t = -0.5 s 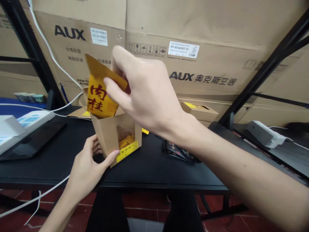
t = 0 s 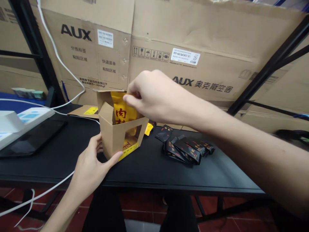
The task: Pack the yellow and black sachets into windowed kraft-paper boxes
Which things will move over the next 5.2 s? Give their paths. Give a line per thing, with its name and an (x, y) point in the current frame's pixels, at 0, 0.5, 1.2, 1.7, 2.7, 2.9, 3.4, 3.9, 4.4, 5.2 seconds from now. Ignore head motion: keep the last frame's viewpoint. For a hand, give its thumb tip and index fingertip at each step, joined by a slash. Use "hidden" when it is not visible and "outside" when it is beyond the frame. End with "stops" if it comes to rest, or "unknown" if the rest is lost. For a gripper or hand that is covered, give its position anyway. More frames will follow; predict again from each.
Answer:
open windowed kraft-paper box: (122, 130) (121, 129) (123, 131) (120, 130) (117, 127) (116, 126) (117, 126) (119, 126) (119, 126) (123, 130)
yellow sachet: (124, 113) (129, 133) (132, 142) (130, 141) (126, 140) (126, 141) (127, 140) (127, 140) (127, 140) (130, 139)
yellow sachet: (149, 129) (149, 129) (149, 129) (149, 129) (151, 115) (160, 113) (160, 120) (162, 121) (164, 125) (147, 93)
right hand: (128, 97)/(134, 103) (124, 121)/(133, 120) (101, 112)/(118, 110) (105, 128)/(121, 124) (153, 128)/(158, 116) (155, 124)/(162, 113) (158, 118)/(154, 120) (163, 118)/(164, 115) (160, 114)/(160, 113) (143, 93)/(155, 93)

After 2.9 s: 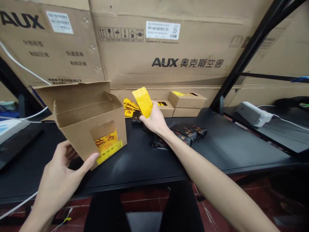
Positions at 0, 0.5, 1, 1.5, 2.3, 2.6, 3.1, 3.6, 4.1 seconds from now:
open windowed kraft-paper box: (91, 126) (93, 126) (95, 125) (95, 126) (101, 129) (99, 129) (102, 129) (96, 129) (29, 115)
yellow sachet: (143, 103) (144, 111) (147, 112) (147, 116) hidden (64, 122) (90, 144) (90, 142) (53, 132)
left hand: (98, 150)/(81, 143) (99, 151)/(82, 143) (98, 150)/(83, 143) (98, 151)/(83, 143) (99, 151)/(85, 141) (99, 150)/(86, 140) (100, 150)/(88, 139) (96, 150)/(82, 141) (52, 144)/(32, 143)
right hand: (140, 116)/(147, 103) (142, 109)/(138, 112) (147, 108)/(149, 104) (141, 104)/(143, 103) (76, 77)/(94, 75) (81, 111)/(83, 113) (87, 134)/(77, 132) (63, 130)/(72, 143) (108, 82)/(108, 91)

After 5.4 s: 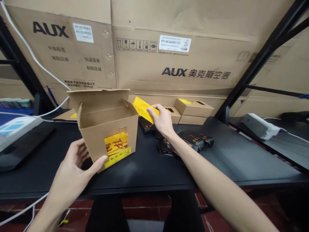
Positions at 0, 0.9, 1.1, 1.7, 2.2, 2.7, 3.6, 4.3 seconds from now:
yellow sachet: (144, 110) (147, 119) (146, 119) (146, 119) (146, 122) stops
right hand: (148, 108)/(148, 111) (150, 119)/(149, 119) (150, 120)/(149, 119) (149, 120)/(148, 120) stops

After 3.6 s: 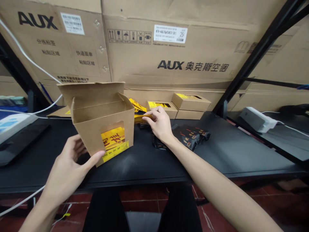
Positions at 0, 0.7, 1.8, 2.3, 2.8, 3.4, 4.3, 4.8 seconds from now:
open windowed kraft-paper box: (103, 124) (104, 124) (109, 128) stops
yellow sachet: (140, 119) (140, 118) (95, 114) (110, 132) (114, 133) (118, 134) (112, 135) (109, 132)
left hand: (105, 148)/(89, 138) (105, 148)/(90, 138) (104, 148)/(94, 133) (104, 149)/(94, 133) stops
right hand: (143, 117)/(143, 116) (144, 117)/(144, 117) (93, 108)/(95, 116) (116, 115)/(125, 122) unknown

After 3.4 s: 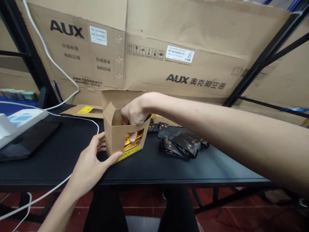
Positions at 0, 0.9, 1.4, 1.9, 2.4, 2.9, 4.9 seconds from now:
open windowed kraft-paper box: (126, 130) (124, 129) (126, 129) (126, 129) (126, 129) (126, 129) (76, 118)
yellow sachet: (134, 137) (132, 137) (129, 134) (127, 132) (129, 134) (134, 137) (88, 135)
left hand: (122, 149)/(109, 133) (120, 148)/(108, 134) (121, 148)/(110, 134) (121, 149)/(110, 134) (121, 149)/(110, 134) (121, 149)/(110, 135) (86, 139)/(75, 129)
right hand: (128, 135)/(133, 133) (123, 127)/(130, 135) unknown

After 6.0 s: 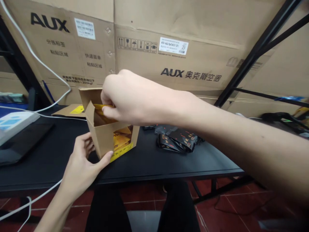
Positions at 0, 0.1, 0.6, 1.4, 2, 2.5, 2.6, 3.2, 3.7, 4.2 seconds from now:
open windowed kraft-paper box: (112, 129) (113, 129) (113, 128) (101, 123) (107, 124) (112, 125) (112, 125) (110, 126) (111, 126) (113, 126)
yellow sachet: (112, 122) (121, 134) (122, 139) (110, 131) (115, 131) (119, 131) stops
yellow sachet: hidden hidden hidden (137, 107) (141, 107) (148, 115) (148, 116) (147, 117) (143, 117) (143, 117)
left hand: (112, 149)/(96, 135) (112, 149)/(97, 135) (112, 149)/(98, 135) (104, 145)/(85, 135) (105, 146)/(88, 132) (112, 145)/(94, 131) (113, 145)/(94, 130) (114, 145)/(97, 135) stops
right hand: (107, 106)/(113, 113) (99, 111)/(109, 118) (96, 120)/(110, 136) (143, 116)/(144, 118) (146, 105)/(142, 102) (151, 113)/(149, 109) (151, 114)/(148, 112) (154, 115)/(148, 115) (149, 118)/(147, 116) (148, 118)/(147, 117)

